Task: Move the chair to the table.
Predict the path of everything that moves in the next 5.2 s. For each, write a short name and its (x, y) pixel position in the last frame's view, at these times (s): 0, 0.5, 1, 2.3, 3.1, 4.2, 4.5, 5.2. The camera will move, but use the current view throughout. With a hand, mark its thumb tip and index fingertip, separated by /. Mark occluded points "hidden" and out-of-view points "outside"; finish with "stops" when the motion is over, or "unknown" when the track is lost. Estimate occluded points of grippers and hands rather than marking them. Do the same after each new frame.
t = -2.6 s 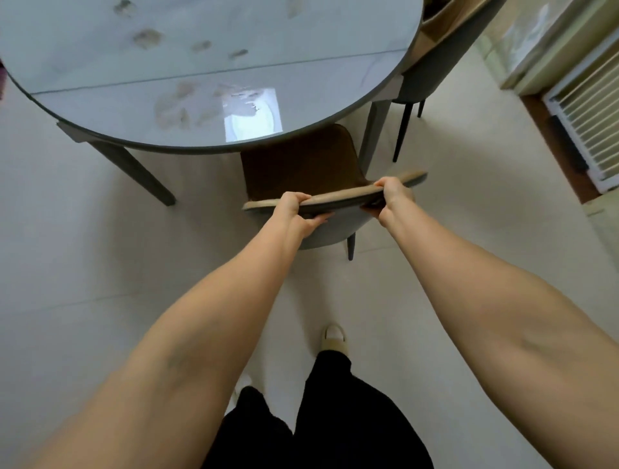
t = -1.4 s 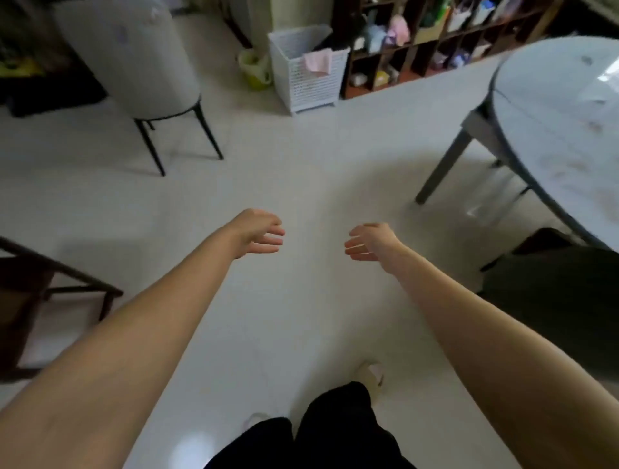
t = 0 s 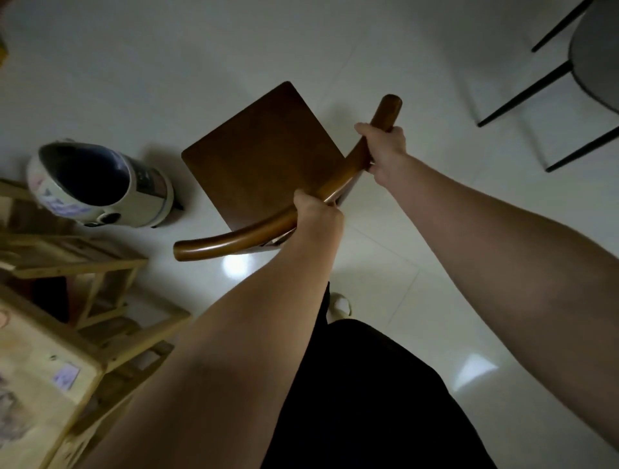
dark wooden chair with curved backrest: (276, 174) (275, 158) (408, 188) outside outside outside outside outside
left hand: (308, 188)/(311, 201) (305, 192)/(309, 200) (406, 212)/(392, 215) outside outside outside outside outside
right hand: (355, 127)/(373, 132) (356, 145)/(367, 138) (467, 215)/(480, 221) outside outside outside outside outside

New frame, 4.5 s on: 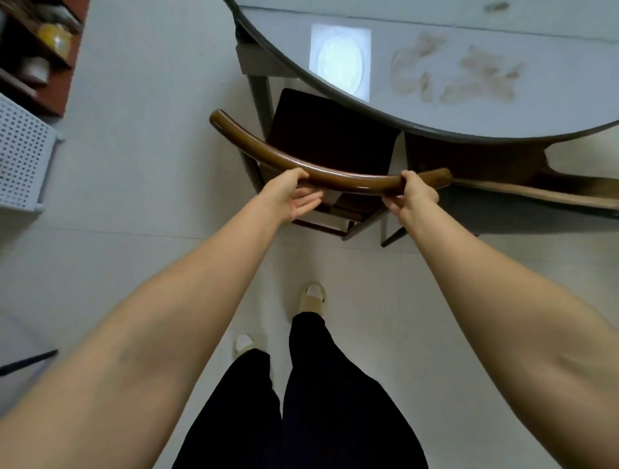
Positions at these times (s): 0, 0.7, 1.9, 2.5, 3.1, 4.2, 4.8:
dark wooden chair with curved backrest: (327, 155) (284, 151) stops
light gray padded chair: (27, 362) (27, 362) outside outside outside outside outside
left hand: (310, 177)/(311, 179) outside outside outside outside outside outside
right hand: (400, 175)/(405, 183) outside outside outside outside outside outside

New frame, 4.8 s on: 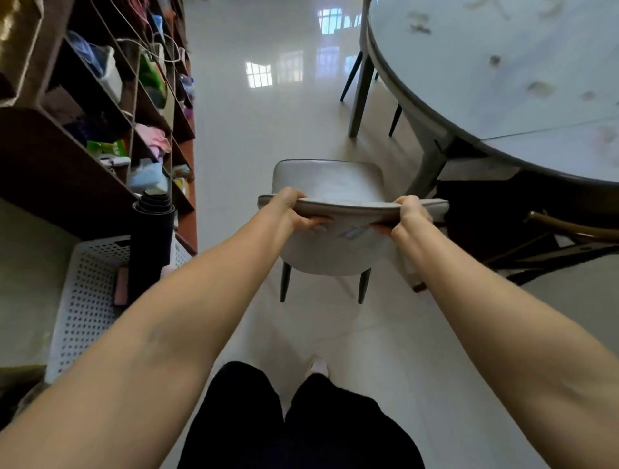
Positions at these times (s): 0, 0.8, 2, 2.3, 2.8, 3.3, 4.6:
light gray padded chair: (331, 220) (334, 153) (352, 119) (350, 112) outside stops
light gray padded chair: (356, 66) (356, 66) (356, 66) (356, 66) (356, 66) (356, 66) (399, 36)
left hand: (307, 203)/(307, 212) (291, 65)/(289, 82) (315, 22)/(314, 29) (303, 14)/(300, 24) outside outside outside
right hand: (391, 206)/(397, 209) (343, 87)/(351, 100) (339, 53)/(346, 67) (330, 42)/(332, 55) outside/(283, 5) outside outside

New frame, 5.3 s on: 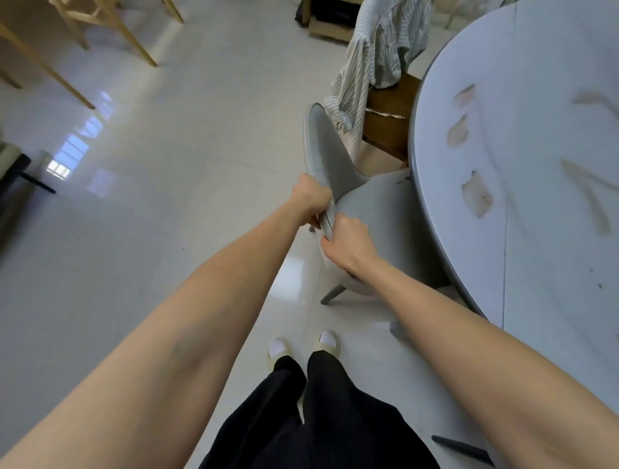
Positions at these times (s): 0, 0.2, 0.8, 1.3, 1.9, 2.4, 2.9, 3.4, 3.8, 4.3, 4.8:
light gray padded chair: (360, 218) (353, 218) (359, 226) (347, 253) (361, 242) (366, 251) (371, 236) (370, 239) (370, 241) (378, 224) (376, 223)
left hand: (321, 200)/(323, 200) (321, 202)/(308, 199) (335, 219)/(329, 221) (316, 260)/(318, 266) (336, 241)/(337, 245) (352, 235)/(344, 232) (348, 216)/(351, 207) (355, 223)/(352, 214) (349, 223)/(347, 219) (357, 205)/(356, 206) (358, 199)/(356, 200)
right hand: (327, 234)/(338, 229) (318, 244)/(327, 235) (340, 264)/(344, 255) (334, 312)/(333, 298) (353, 293)/(350, 280) (343, 288)/(358, 276) (360, 260)/(367, 255) (365, 266)/(375, 258) (360, 269)/(364, 264) (366, 250)/(368, 248) (363, 243)/(369, 241)

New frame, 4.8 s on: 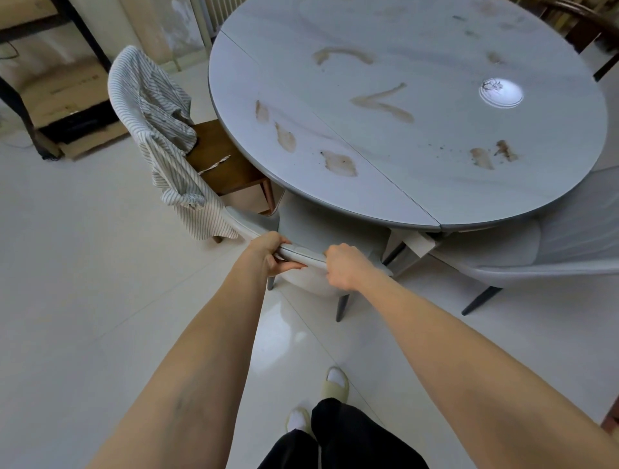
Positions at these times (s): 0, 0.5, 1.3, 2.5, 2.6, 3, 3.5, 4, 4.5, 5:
light gray padded chair: (314, 247) (315, 251) (318, 247) (312, 242) (311, 244) (313, 248) (313, 251) (249, 194) stops
wooden chair draped with a striped shirt: (189, 157) (189, 157) (189, 157) (189, 157) (189, 157) (189, 157) (189, 157) (189, 157) (189, 157) (186, 143)
left hand: (293, 249)/(293, 250) (292, 253)/(291, 252) (297, 250)/(294, 249) (286, 244)/(285, 241) (284, 243)/(284, 240) (283, 251)/(281, 249) (286, 235)/(278, 249) (155, 207)/(157, 215) (36, 142)/(36, 146) (93, 99)/(102, 82)
right hand: (329, 270)/(329, 264) (329, 276)/(330, 269) (348, 276)/(352, 273) (341, 264)/(342, 262) (339, 265)/(340, 262) (340, 272)/(341, 268) (291, 269)/(301, 238) (216, 207)/(223, 205) (104, 139)/(113, 141) (111, 113)/(132, 105)

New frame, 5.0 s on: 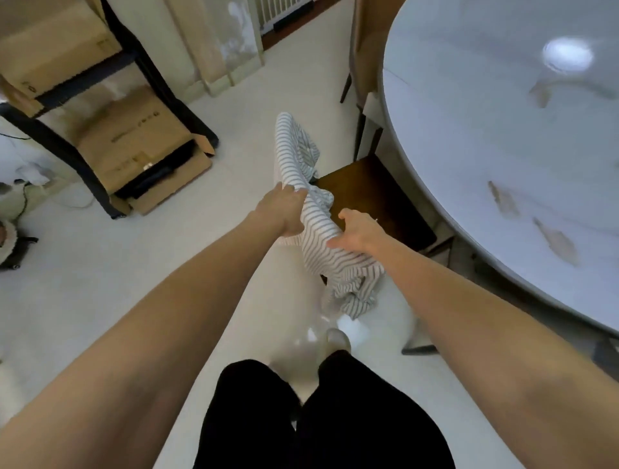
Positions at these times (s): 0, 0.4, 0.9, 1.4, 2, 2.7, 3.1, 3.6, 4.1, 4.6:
wooden chair draped with a striped shirt: (334, 218) (347, 227) (344, 228) (350, 219) (374, 205) (370, 203) (369, 206) (366, 202) (355, 198) (358, 198)
left hand: (302, 225)/(302, 192) (300, 200)/(307, 196) (300, 190)/(312, 191) (306, 176)/(316, 175) (346, 146)/(355, 146) (336, 139)/(345, 104) (353, 119)/(337, 111) (355, 111)/(341, 104) (348, 104)/(337, 114) (348, 110)/(342, 116)
right hand: (327, 242)/(338, 217) (325, 235)/(332, 234) (319, 219)/(321, 219) (319, 203)/(321, 201) (363, 174)/(367, 174) (352, 163)/(386, 174) (385, 170)/(382, 211) (372, 172)/(364, 189) (356, 145)/(346, 178) (350, 150)/(344, 159)

